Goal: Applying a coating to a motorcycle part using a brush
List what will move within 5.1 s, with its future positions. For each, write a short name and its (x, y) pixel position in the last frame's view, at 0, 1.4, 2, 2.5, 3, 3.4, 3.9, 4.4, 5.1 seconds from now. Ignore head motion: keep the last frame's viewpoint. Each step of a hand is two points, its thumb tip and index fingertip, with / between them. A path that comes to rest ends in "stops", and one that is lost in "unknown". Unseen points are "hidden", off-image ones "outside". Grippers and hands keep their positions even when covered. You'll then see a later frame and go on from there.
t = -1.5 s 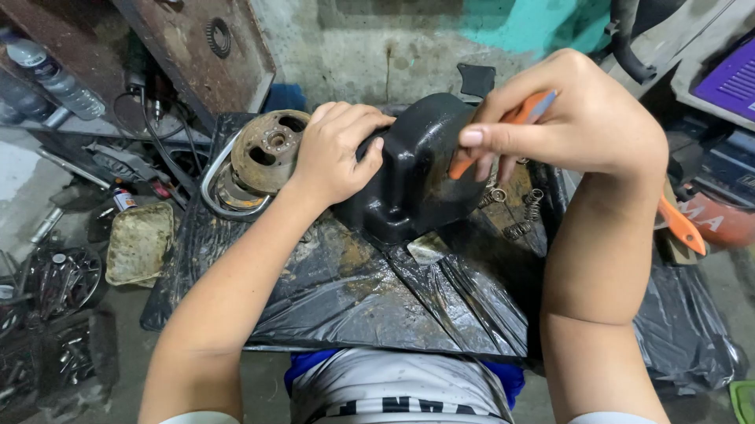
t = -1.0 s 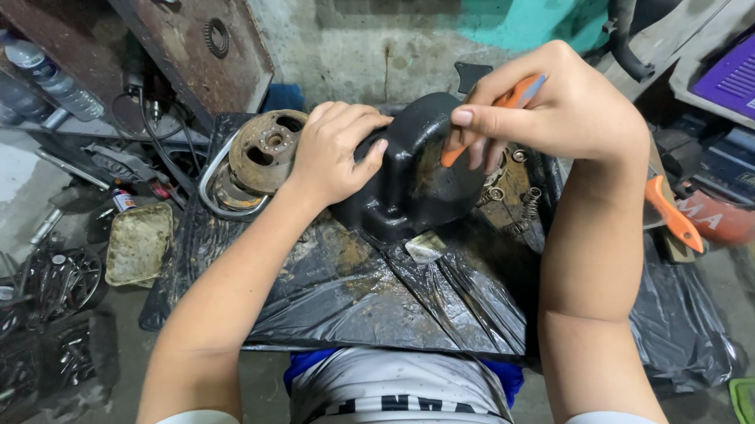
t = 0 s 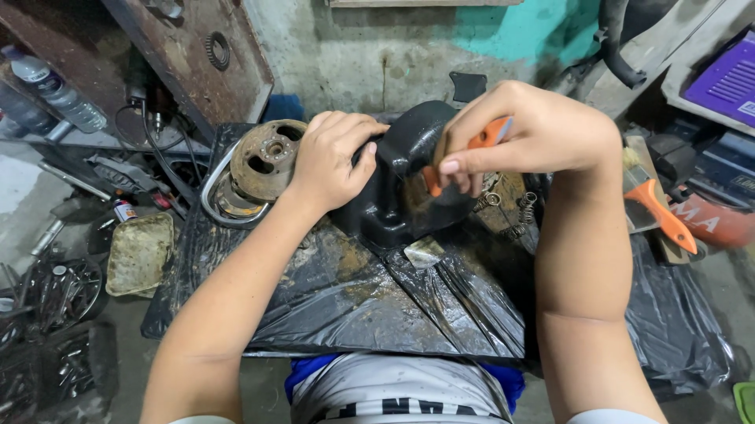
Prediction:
orange-handled paintbrush: (460, 158) (537, 95) (525, 86) (491, 109) (471, 133) (472, 119) (516, 77) (514, 110) (515, 97)
left hand: (375, 142)/(384, 131) (403, 183)/(393, 124) (404, 181)/(394, 118) (404, 178)/(395, 119) (404, 177)/(394, 110) (402, 179)/(379, 92) (404, 178)/(388, 104) (408, 200)/(400, 115) (406, 189)/(405, 123)
right hand: (447, 174)/(447, 185) (531, 95)/(521, 83) (504, 89)/(498, 95) (463, 112)/(458, 113) (430, 141)/(433, 140) (429, 126)/(435, 143) (499, 73)/(501, 87) (474, 116)/(479, 127) (479, 96)/(484, 112)

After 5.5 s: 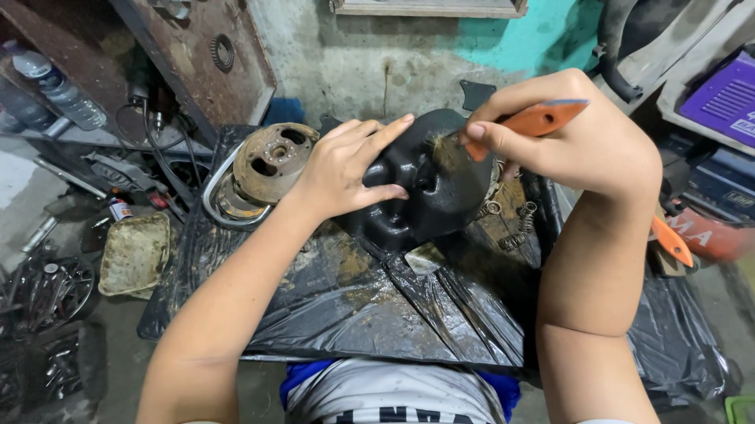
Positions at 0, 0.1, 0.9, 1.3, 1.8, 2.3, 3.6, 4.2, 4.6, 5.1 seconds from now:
orange-handled paintbrush: (507, 127) (504, 133) (480, 124) (473, 137) (515, 107) (497, 154) (455, 183) (500, 154) (547, 137) (508, 149)
left hand: (412, 193)/(404, 118) (412, 192)/(403, 119) (412, 195)/(404, 118) (409, 197)/(385, 105) (410, 195)/(391, 106) (409, 195)/(395, 107) (406, 198)/(403, 123) (391, 161)/(378, 101) (393, 161)/(385, 109) (394, 164)/(388, 111)
right hand: (467, 135)/(471, 148) (464, 134)/(469, 156) (430, 137)/(455, 154) (436, 158)/(441, 160) (476, 104)/(483, 115) (473, 187)/(467, 179) (439, 212)/(435, 211) (476, 180)/(469, 176) (532, 155)/(519, 156) (502, 169)/(511, 187)

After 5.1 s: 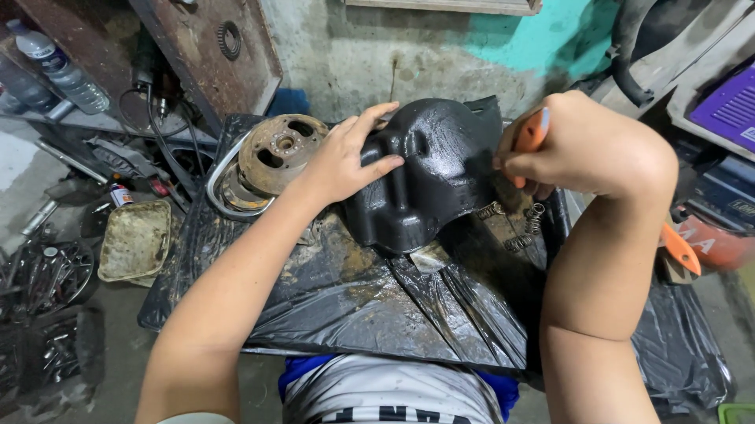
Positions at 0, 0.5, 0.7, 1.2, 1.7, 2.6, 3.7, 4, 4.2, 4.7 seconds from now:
orange-handled paintbrush: (521, 148) (480, 180) (444, 197) (433, 200) (486, 156) (405, 209) (375, 209) (371, 222) (382, 200) (430, 154)
left hand: (403, 159)/(398, 105) (401, 159)/(397, 106) (402, 159)/(397, 106) (403, 166)/(396, 108) (401, 158)/(398, 106) (393, 143)/(395, 107) (365, 130)/(384, 108) (366, 130)/(387, 109) (364, 127)/(384, 106) (358, 119)/(383, 116)
right hand: (514, 169)/(522, 187) (462, 203)/(457, 197) (430, 224)/(426, 220) (419, 218)/(414, 213) (452, 171)/(454, 168) (391, 233)/(384, 223) (361, 228)/(359, 222) (358, 245)/(361, 239) (369, 223)/(364, 215) (399, 168)/(403, 159)

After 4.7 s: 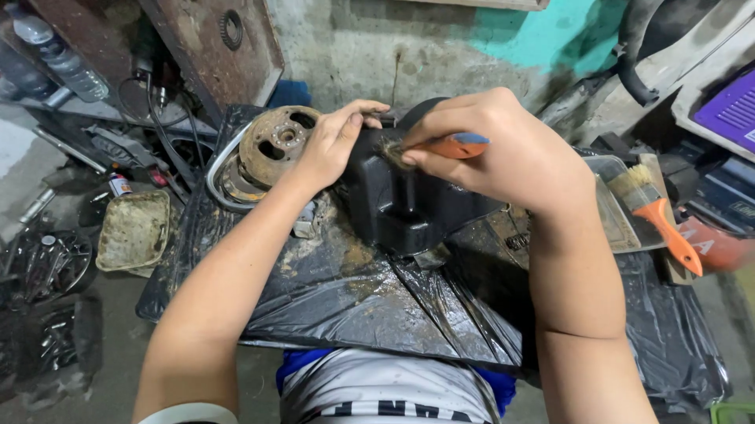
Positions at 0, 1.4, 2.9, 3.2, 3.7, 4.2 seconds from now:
orange-handled paintbrush: (434, 148) (387, 161) (410, 208) (397, 187) (377, 231) (382, 160)
left hand: (361, 112)/(386, 109) (359, 114)/(370, 108) (360, 106)/(375, 103) (366, 114)/(375, 112) stops
right hand: (403, 162)/(407, 153) (375, 172)/(368, 162) (423, 221)/(394, 237) (411, 198)/(370, 209) (373, 244)/(359, 250) (367, 173)/(354, 173)

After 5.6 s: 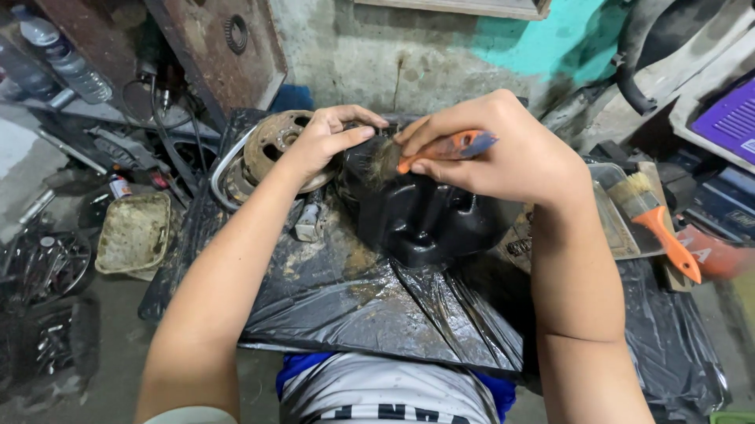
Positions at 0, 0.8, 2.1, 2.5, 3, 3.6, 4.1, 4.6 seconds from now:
orange-handled paintbrush: (429, 153) (460, 131) (479, 146) (475, 176) (481, 184) (433, 209) (470, 167) (531, 127)
left hand: (376, 131)/(386, 127) (371, 171)/(384, 145) (376, 155)/(391, 134) (380, 160)/(393, 136) (382, 156)/(391, 138) (380, 149)/(386, 121) (380, 152)/(388, 128) (379, 128)/(373, 72)
right hand: (416, 169)/(403, 165) (439, 143)/(441, 142) (457, 158)/(456, 161) (451, 188)/(448, 190) (469, 204)/(452, 207) (446, 229)/(424, 239) (473, 184)/(455, 160) (525, 140)/(517, 131)

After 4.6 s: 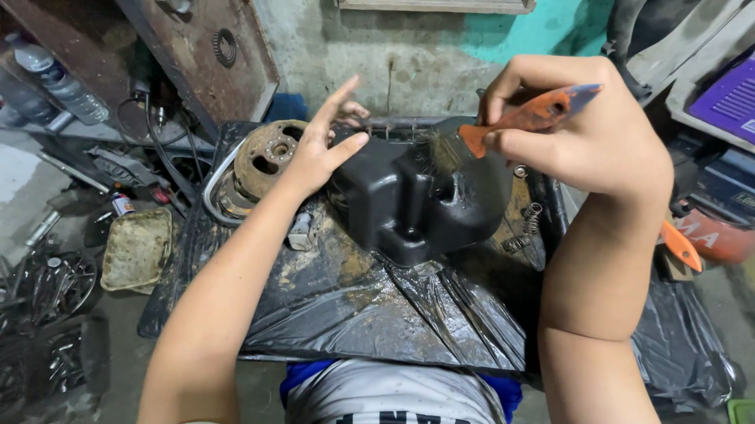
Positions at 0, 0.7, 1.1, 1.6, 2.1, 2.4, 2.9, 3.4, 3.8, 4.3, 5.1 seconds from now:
orange-handled paintbrush: (512, 125) (504, 149) (505, 128) (496, 137) (511, 97) (496, 108) (523, 130) (551, 81) (496, 103) (443, 146) (429, 147)
black plastic motorcycle cover: (425, 191) (432, 190) (426, 188) (428, 188) (424, 180) (422, 179) (420, 177) (423, 178) (420, 177) stops
left hand: (366, 133)/(356, 78) (416, 204)/(425, 142) (408, 197)/(417, 139) (398, 198)/(426, 146) (378, 177)/(395, 123) (377, 173)/(388, 119) (377, 164)/(387, 118) (381, 169)/(388, 119) (387, 177)/(388, 118) (366, 167)/(389, 119) (373, 168)/(389, 120)
right hand: (507, 138)/(498, 130) (490, 168)/(484, 160) (473, 147)/(491, 143) (464, 147)/(487, 155) (472, 99)/(493, 101) (473, 125)/(478, 109) (506, 146)/(503, 140) (546, 94)/(534, 93) (463, 111)/(472, 110) (418, 173)/(422, 153) (407, 168)/(409, 154)

